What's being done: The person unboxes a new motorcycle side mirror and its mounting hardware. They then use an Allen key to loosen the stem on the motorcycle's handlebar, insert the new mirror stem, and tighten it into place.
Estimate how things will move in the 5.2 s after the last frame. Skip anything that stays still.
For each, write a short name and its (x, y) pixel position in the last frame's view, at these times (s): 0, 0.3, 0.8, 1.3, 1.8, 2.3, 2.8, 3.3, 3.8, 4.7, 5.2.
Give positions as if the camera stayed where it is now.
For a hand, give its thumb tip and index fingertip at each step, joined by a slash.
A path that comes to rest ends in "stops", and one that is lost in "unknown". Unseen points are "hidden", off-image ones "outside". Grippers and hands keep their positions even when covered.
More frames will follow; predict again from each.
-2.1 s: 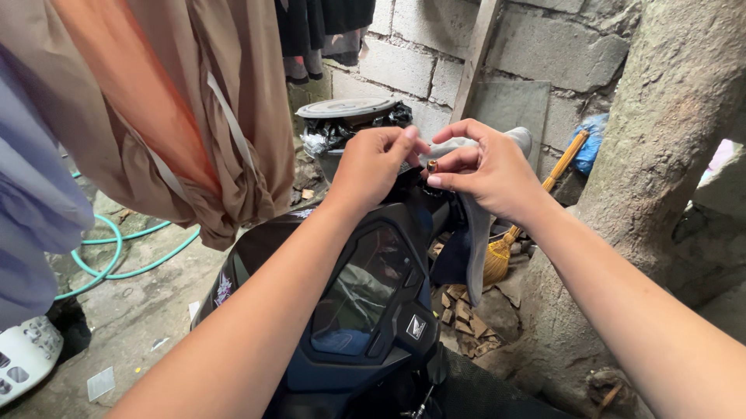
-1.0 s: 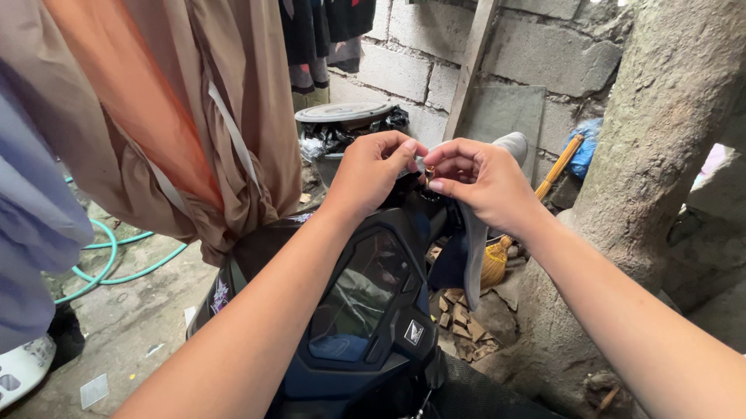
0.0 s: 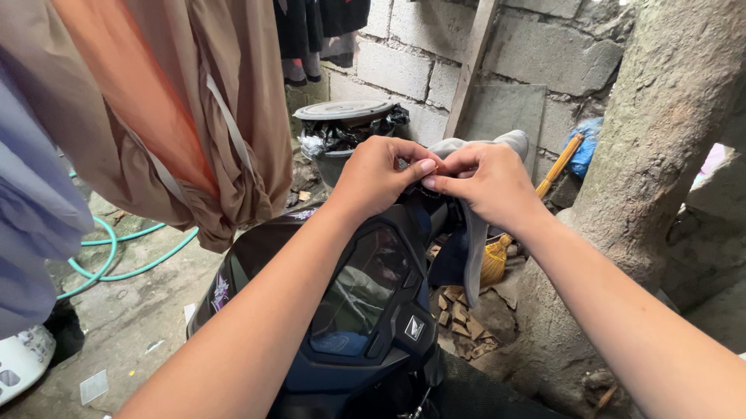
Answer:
gold bolt adapter: hidden hidden hidden hidden (428, 172) (426, 167) (494, 175) (705, 415) outside stops
silver bolt: hidden hidden hidden hidden hidden hidden hidden hidden outside outside (439, 158)
left hand: (431, 166)/(434, 162) (434, 161)/(425, 164) (427, 165)/(427, 164) (447, 171)/(422, 170) (427, 167)/(436, 160) (423, 152)/(424, 154) (467, 191)/(469, 188) outside outside outside (412, 199)/(405, 166)
right hand: (432, 183)/(435, 174) (428, 182)/(439, 178) (423, 181)/(435, 173) (432, 182)/(433, 174) (429, 184)/(432, 177) (428, 185)/(430, 177) (484, 196)/(486, 189) outside outside outside (447, 168)/(458, 142)

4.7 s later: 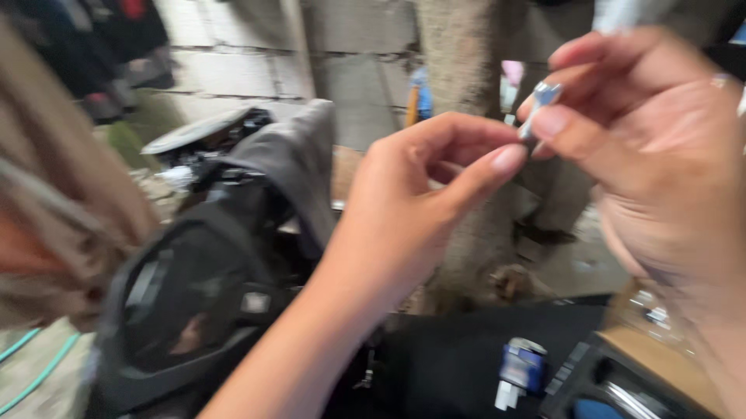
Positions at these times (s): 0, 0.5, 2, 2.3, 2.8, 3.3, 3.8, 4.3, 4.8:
silver bolt: (539, 107) (283, 147) hidden (733, 368) (703, 331) (723, 343) outside outside outside
left hand: (506, 163)/(506, 147) (263, 194)/(245, 165) (474, 236)/(485, 215) (606, 344)/(623, 328) (519, 347)/(522, 326) (582, 393)/(592, 382) (642, 356)/(642, 367) (635, 367)/(629, 366) (619, 409)/(594, 400)
right hand: (540, 118)/(562, 62) (278, 155)/(279, 127) (706, 371)/(719, 378) outside (711, 345)/(711, 323) (740, 353)/(719, 334) outside outside outside

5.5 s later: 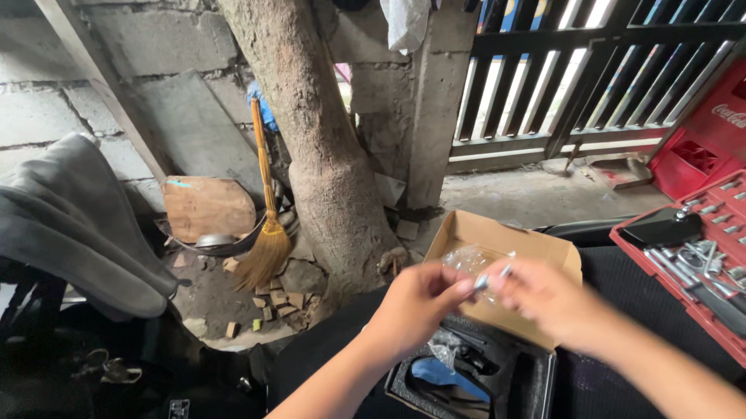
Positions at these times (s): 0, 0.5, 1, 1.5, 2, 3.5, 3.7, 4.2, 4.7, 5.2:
silver bolt: (505, 272) (483, 325) (60, 209) outside hidden outside (1, 233) outside (8, 234) (5, 234)
short silver bolt adapter: (480, 283) (444, 143) (141, 219) outside hidden hidden hidden hidden hidden hidden
left hand: (469, 290)/(470, 292) (429, 169)/(455, 158) (68, 235)/(110, 230) outside outside outside outside outside outside/(1, 220) outside
right hand: (492, 280)/(481, 287) (472, 316)/(479, 311) (58, 218)/(69, 224) outside outside (7, 249)/(14, 247) (10, 248)/(26, 236) outside (25, 241)/(30, 240) (29, 241)/(33, 240)

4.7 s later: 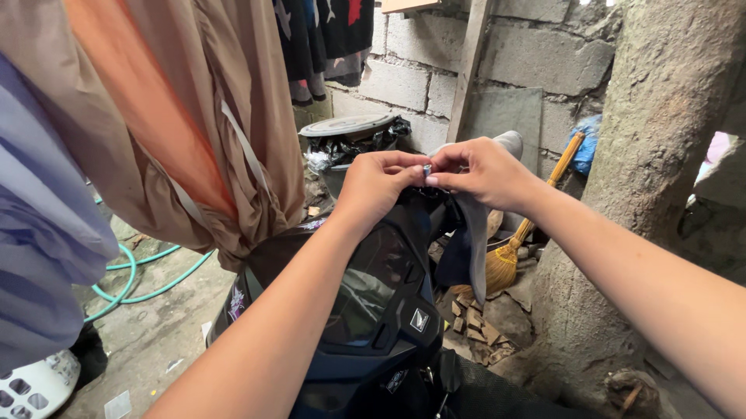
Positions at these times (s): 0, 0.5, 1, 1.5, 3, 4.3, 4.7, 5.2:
silver bolt: (427, 172) (427, 171) (427, 170) (428, 171) (411, 166) hidden hidden hidden
left hand: (422, 168)/(429, 161) (428, 167)/(424, 163) (424, 167)/(418, 165) (425, 167)/(416, 171) (398, 152)/(404, 161) outside outside outside
right hand: (433, 182)/(430, 181) (434, 183)/(433, 183) (431, 184)/(435, 185) (427, 184)/(435, 184) (421, 174)/(426, 168) outside outside outside

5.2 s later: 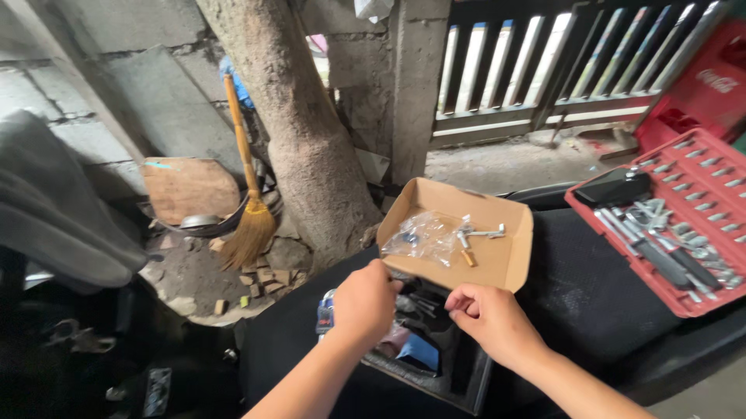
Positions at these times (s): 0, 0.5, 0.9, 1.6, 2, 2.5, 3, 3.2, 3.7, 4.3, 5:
black side mirror with blue glass: (410, 350) (398, 340) (400, 341) (455, 350) (443, 404) (442, 407) (440, 409) (452, 407) (435, 398) (407, 352) (407, 352)
clear plastic hardware bag: (421, 239) (421, 239) (421, 239) (421, 239) (421, 239) (421, 239) (421, 239) (421, 239) (421, 239) (421, 239) (437, 230)
left hand: (398, 287)/(389, 285) (396, 293)/(383, 292) (394, 292)/(382, 297) (405, 289)/(394, 283) (408, 306)/(406, 290) (401, 298)/(395, 287) (439, 319)/(444, 324) (438, 325)/(437, 327) (418, 266)/(425, 262) (403, 266)/(406, 271) (427, 241)/(416, 249)
right hand: (455, 317)/(454, 312) (410, 356)/(423, 332) (412, 358)/(425, 340) (466, 353)/(453, 341) (460, 414)/(460, 399) (463, 412)/(459, 392) (465, 417)/(458, 389) (474, 411)/(470, 384) (449, 394)/(449, 374) (465, 266)/(476, 259) (467, 246)/(467, 241)

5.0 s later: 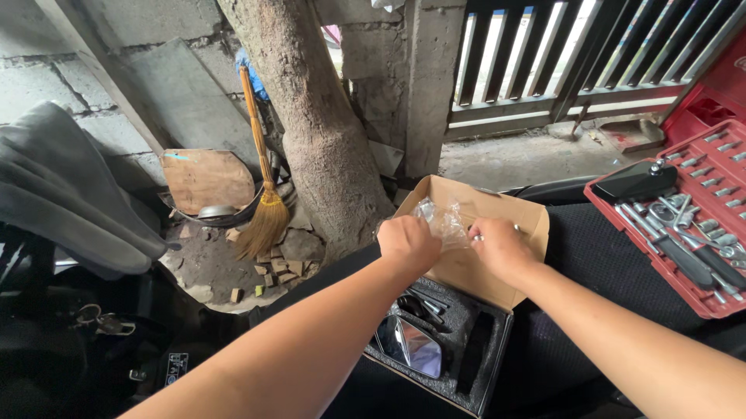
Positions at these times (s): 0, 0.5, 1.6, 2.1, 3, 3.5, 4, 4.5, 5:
black side mirror with blue glass: (411, 346) (411, 346) (411, 346) (411, 346) (411, 346) (411, 346) (411, 346) (402, 347) (484, 331)
clear plastic hardware bag: (443, 223) (445, 225) (450, 237) (454, 241) (452, 240) (441, 239) stops
small round black cap: hidden hidden hidden (478, 230) (479, 195) (487, 228) (435, 243) stops
left hand: (433, 235)/(421, 243) (424, 242)/(424, 242) (427, 244)/(424, 248) (424, 246)/(423, 247) (438, 211)/(447, 215) (364, 275)/(370, 286) (384, 287)/(387, 285) (391, 290)/(388, 290) (417, 299)/(410, 295)
right hand: (474, 240)/(473, 236) (457, 213)/(458, 211) (469, 225)/(458, 223) (496, 215)/(490, 210) (490, 189)/(473, 189) (491, 221)/(484, 219) (458, 270)/(452, 268) (420, 356)/(428, 341) (511, 347)/(492, 346)

